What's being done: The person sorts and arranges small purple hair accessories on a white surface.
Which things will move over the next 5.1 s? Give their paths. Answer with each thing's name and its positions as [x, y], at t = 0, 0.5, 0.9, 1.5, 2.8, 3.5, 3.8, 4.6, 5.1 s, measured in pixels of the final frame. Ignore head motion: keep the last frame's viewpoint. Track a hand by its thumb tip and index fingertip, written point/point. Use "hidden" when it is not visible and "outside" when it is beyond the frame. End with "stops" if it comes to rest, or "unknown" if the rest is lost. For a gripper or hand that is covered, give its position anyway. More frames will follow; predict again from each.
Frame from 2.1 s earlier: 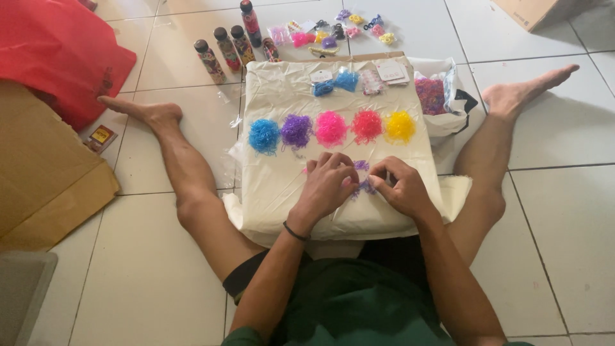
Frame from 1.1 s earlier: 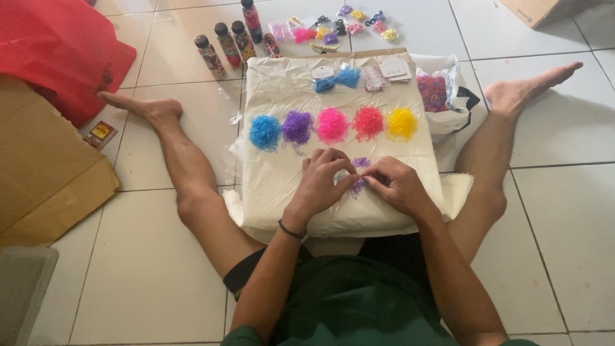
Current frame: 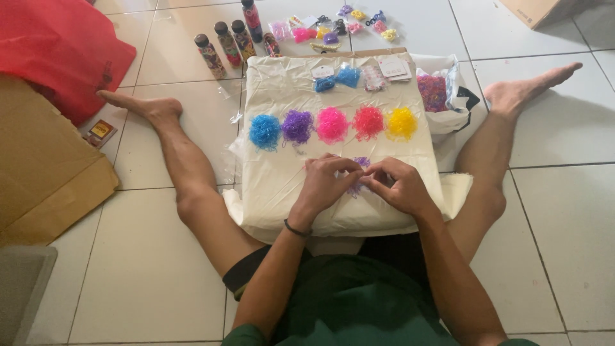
small pink hair elastic: [362, 174] [331, 162] [309, 166] [308, 166] hidden hidden hidden hidden hidden
left hand: [361, 172]/[362, 169] [332, 160]/[330, 160] [307, 161]/[307, 160] [302, 161]/[304, 156] [343, 175]/[340, 174] [299, 162]/[301, 161] [300, 163]/[301, 161] [296, 159]/[297, 155] [295, 159]/[296, 154]

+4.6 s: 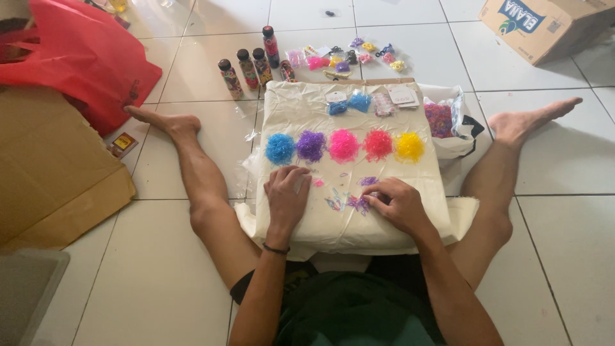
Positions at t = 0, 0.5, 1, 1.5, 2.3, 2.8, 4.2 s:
left hand: [308, 176]/[309, 173] [308, 176]/[308, 172] [308, 178]/[308, 172] [309, 178]/[308, 172] [308, 177]/[309, 172] [309, 178]/[309, 173] [353, 195]/[350, 193]

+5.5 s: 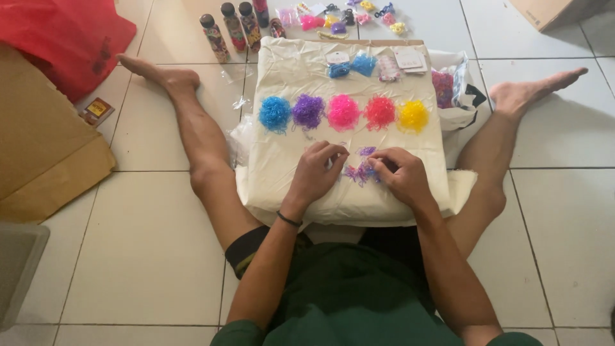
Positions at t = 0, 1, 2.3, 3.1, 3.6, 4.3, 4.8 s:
left hand: [346, 156]/[347, 153] [357, 168]/[356, 163] [358, 169]/[355, 164] [359, 170]/[357, 167] [306, 151]/[305, 149] [307, 152]/[308, 148] [318, 160]/[318, 159]

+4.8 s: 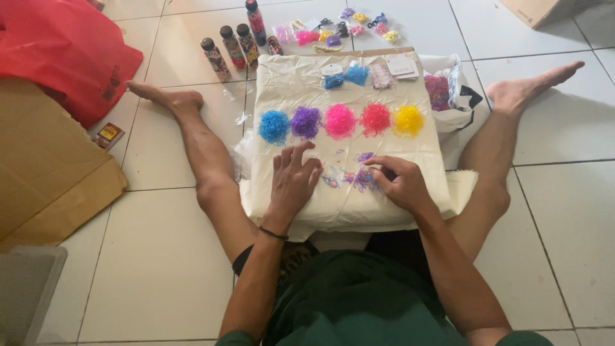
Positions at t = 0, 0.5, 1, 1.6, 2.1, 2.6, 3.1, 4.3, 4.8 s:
left hand: [318, 168]/[318, 167] [365, 124]/[363, 122] [331, 167]/[333, 163] [333, 187]/[333, 183] [331, 185]/[329, 180] [343, 175]/[341, 167] [334, 184]/[332, 179] [364, 171]/[358, 162] [367, 173]/[365, 171]

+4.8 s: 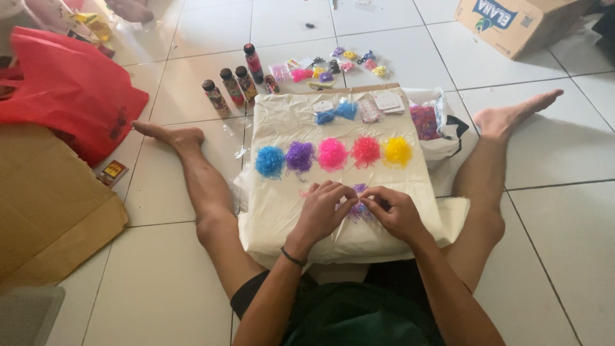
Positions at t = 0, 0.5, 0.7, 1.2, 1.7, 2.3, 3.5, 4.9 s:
small reddish-pink hair elastic: [359, 198] [360, 195] [361, 195] [343, 179] hidden hidden hidden hidden
left hand: [358, 201]/[355, 199] [358, 198]/[355, 195] [359, 199]/[355, 196] [342, 178]/[342, 176] [356, 147]/[353, 145] [359, 156]/[359, 152] [343, 206]/[342, 202] [353, 196]/[352, 188]
right hand: [361, 202]/[359, 197] [365, 196]/[362, 192] [365, 196]/[362, 191] [366, 196]/[365, 192] [366, 199]/[364, 191] [365, 200]/[364, 194] [354, 204]/[351, 197] [365, 189]/[365, 187]

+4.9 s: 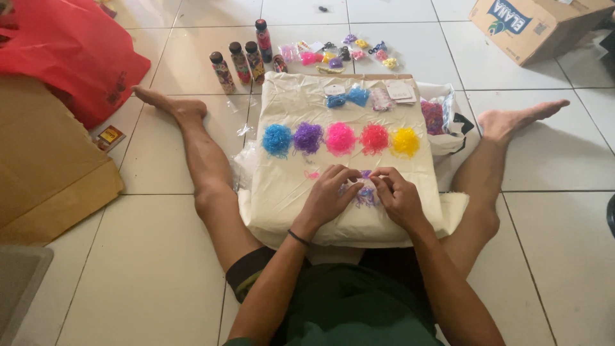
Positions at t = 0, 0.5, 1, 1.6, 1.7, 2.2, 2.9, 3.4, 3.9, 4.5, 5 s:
small red hair elastic: [366, 180] [364, 181] [384, 150] [378, 152] hidden hidden hidden hidden hidden hidden hidden
left hand: [362, 183]/[361, 175] [360, 184]/[358, 182] [355, 184]/[352, 181] [352, 178]/[350, 176] [351, 179]/[350, 177] [357, 182]/[355, 181] [348, 192]/[347, 188] [346, 187]/[345, 186] [344, 184]/[342, 184] stops
right hand: [373, 178]/[373, 176] [369, 181]/[368, 178] [387, 151]/[388, 149] [384, 149]/[380, 152] [389, 152]/[377, 157] [370, 167]/[367, 169] [367, 168]/[365, 170] [367, 170]/[364, 171] [365, 172]/[363, 171] [359, 182]/[359, 176] [358, 186]/[358, 175]

